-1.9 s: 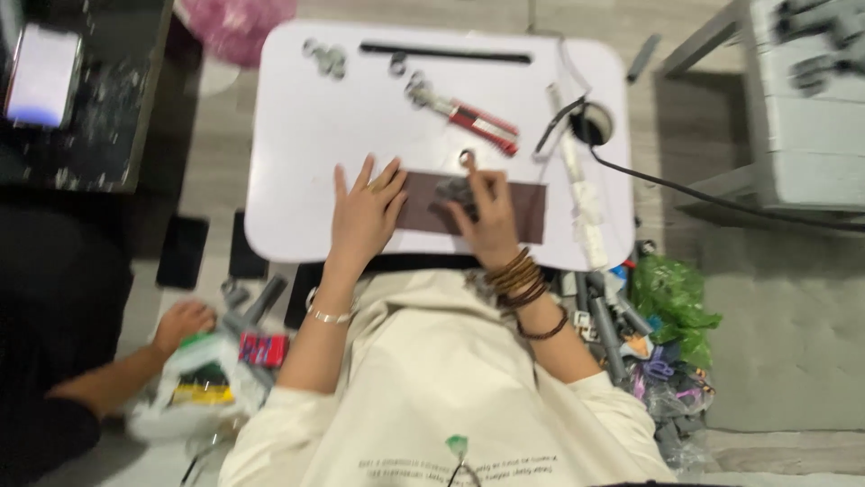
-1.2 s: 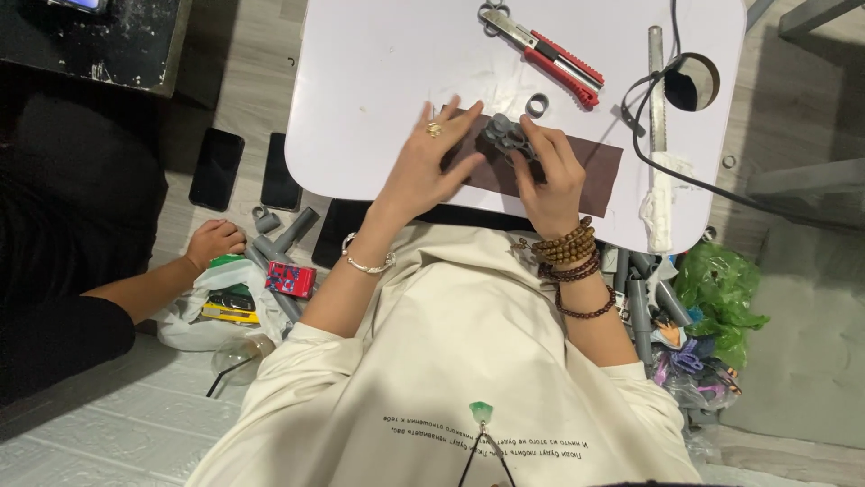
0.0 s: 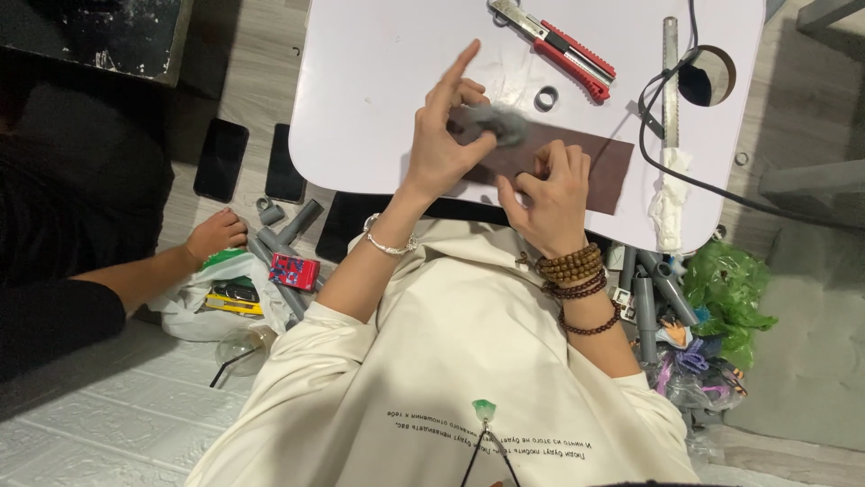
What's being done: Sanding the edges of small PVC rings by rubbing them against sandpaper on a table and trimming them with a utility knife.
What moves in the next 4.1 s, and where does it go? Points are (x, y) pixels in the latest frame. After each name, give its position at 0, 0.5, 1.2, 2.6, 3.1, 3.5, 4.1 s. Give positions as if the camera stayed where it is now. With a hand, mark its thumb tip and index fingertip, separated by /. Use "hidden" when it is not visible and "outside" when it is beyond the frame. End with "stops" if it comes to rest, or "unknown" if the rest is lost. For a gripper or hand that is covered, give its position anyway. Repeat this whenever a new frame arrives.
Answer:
left hand: (490, 137)/(474, 48) (490, 132)/(481, 57) (492, 132)/(480, 59) (498, 148)/(492, 68) stops
right hand: (500, 178)/(520, 192) (499, 171)/(538, 122) (522, 170)/(520, 164) (508, 165)/(543, 117) (526, 157)/(542, 183) (506, 168)/(519, 169) (526, 163)/(537, 191)

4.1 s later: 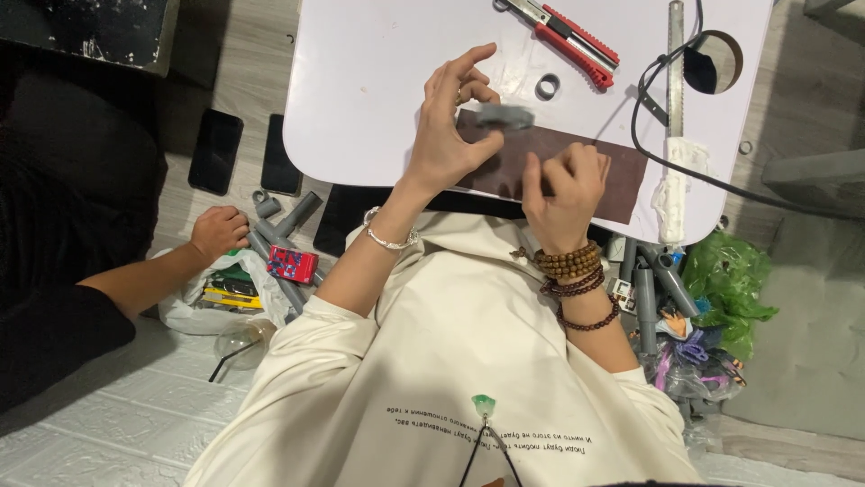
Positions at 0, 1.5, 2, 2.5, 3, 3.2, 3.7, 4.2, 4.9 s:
left hand: (497, 133)/(493, 52) (503, 139)/(500, 58) (500, 139)/(498, 59) (499, 130)/(496, 56) (501, 126)/(502, 46) (505, 130)/(509, 57) (502, 132)/(508, 61) (507, 136)/(513, 60) (507, 134)/(503, 58)
right hand: (531, 156)/(542, 184) (524, 156)/(530, 179) (528, 156)/(534, 184) (527, 153)/(528, 169) (529, 155)/(532, 141) (511, 160)/(541, 111) (516, 161)/(521, 182) (533, 154)/(542, 125) (501, 169)/(508, 190)

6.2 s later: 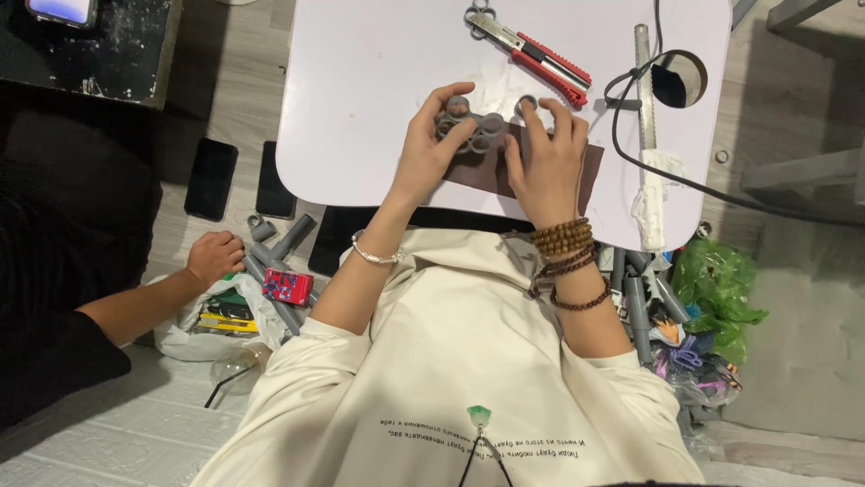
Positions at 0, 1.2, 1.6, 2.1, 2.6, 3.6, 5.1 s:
large cluster of grey PVC rings: (469, 126) (475, 134) (474, 138) (481, 133) (476, 138) (493, 128) (505, 128)
single grey PVC ring: (527, 107) (504, 130) (502, 129) (492, 122) (469, 111) hidden hidden
left hand: (471, 128)/(473, 89) (491, 143)/(493, 120) (489, 148)/(492, 115) (482, 144)/(484, 125) (473, 129)/(469, 118) (484, 117)/(471, 100) (475, 132)/(493, 112)
right hand: (513, 138)/(522, 104) (509, 140)/(512, 117) (499, 138)/(507, 115) (503, 134)/(513, 101) (483, 144)/(496, 108) (502, 133)/(513, 106) (514, 129)/(521, 102)

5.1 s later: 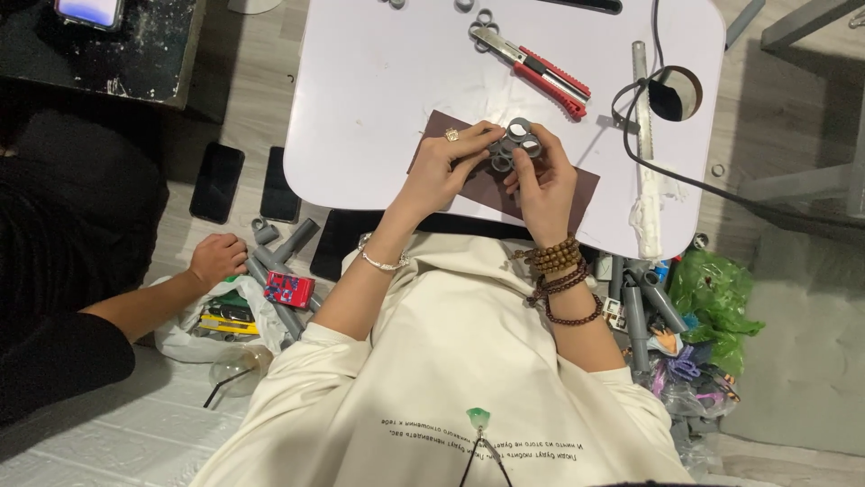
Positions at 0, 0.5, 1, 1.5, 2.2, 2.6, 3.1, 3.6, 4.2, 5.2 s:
single grey PVC ring: hidden (472, 106) (479, 106) (479, 106) (496, 92) (500, 88) (525, 82) (525, 60) (521, 53) (505, 58)
small cluster of grey PVC rings: (482, 31) (482, 31) (522, 29) (533, 48) (525, 34) (496, 71) (447, 119) (443, 99) (442, 97) (489, 43)
red utility knife: (535, 70) (535, 70) (578, 36) (566, 62) stops
left hand: (483, 151)/(501, 133) (474, 122)/(474, 66) (501, 56)/(503, 16) (486, 68)/(492, 51) (467, 60)/(475, 68) (490, 85)/(494, 85) (505, 106)/(511, 89) (504, 83)/(511, 66) (502, 81)/(511, 63) (477, 81)/(481, 69)
right hand: (520, 149)/(527, 125) (542, 116)/(558, 87) (581, 67)/(593, 36) (501, 80)/(502, 47) (497, 101)/(503, 84) (500, 99)/(507, 72) (534, 96)/(543, 88) (562, 44)/(565, 54) (569, 59)/(572, 99) (526, 99)/(518, 96)

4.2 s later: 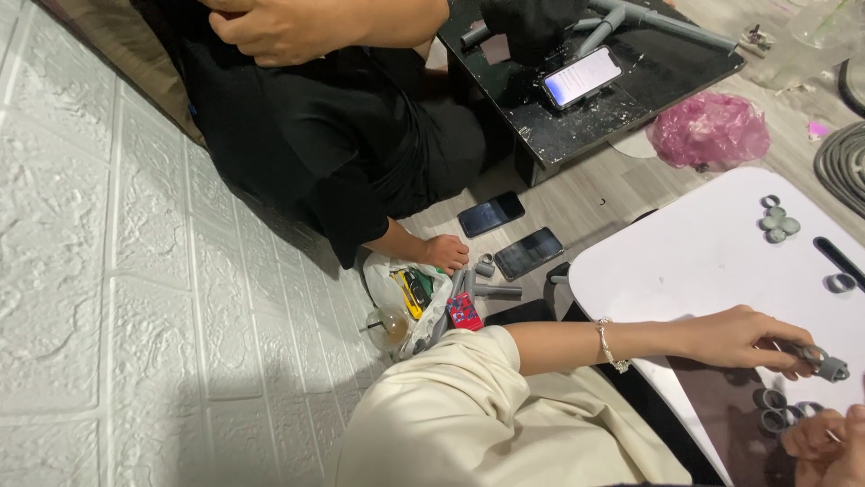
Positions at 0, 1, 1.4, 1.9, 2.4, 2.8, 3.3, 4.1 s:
single grey PVC ring: (833, 368) (821, 360) (777, 367) stops
small cluster of grey PVC rings: (803, 353) (806, 344) outside outside outside (831, 374) (829, 419) (746, 274)
left hand: (794, 369)/(816, 365) (787, 353)/(801, 349) outside outside (852, 387)/outside (814, 418)/(846, 393) (798, 411)/(823, 423) (737, 280)/(735, 277)
right hand: (860, 411)/(824, 439) (820, 407)/(809, 396) (631, 377)/(649, 348) (613, 406)/(624, 341) outside/(597, 433) (596, 421)/(619, 383) (593, 395)/(616, 340) outside/(661, 446)

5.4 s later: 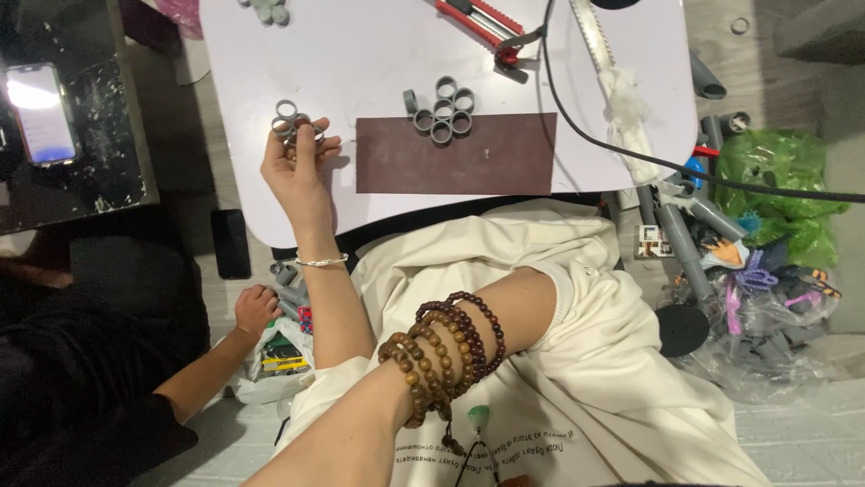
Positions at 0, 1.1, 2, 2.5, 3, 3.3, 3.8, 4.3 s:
large cluster of grey PVC rings: (443, 111) (436, 65) (353, 122) (362, 107) (354, 87) (327, 77) (334, 79) (336, 84)
small cluster of grey PVC rings: (293, 126) (347, 113) hidden hidden hidden hidden hidden hidden
left hand: (301, 126)/(300, 124) (362, 136)/(358, 108) (376, 124)/(370, 106) (370, 122)/(371, 108) (361, 105)/(361, 89) (353, 105)/(353, 85) stops
right hand: outside (466, 82)/(457, 47) (374, 149)/(354, 69) (379, 143)/(356, 61) (399, 95)/(393, 73) (403, 93)/(404, 115) (400, 107)/(399, 127) (408, 108)/(416, 137)

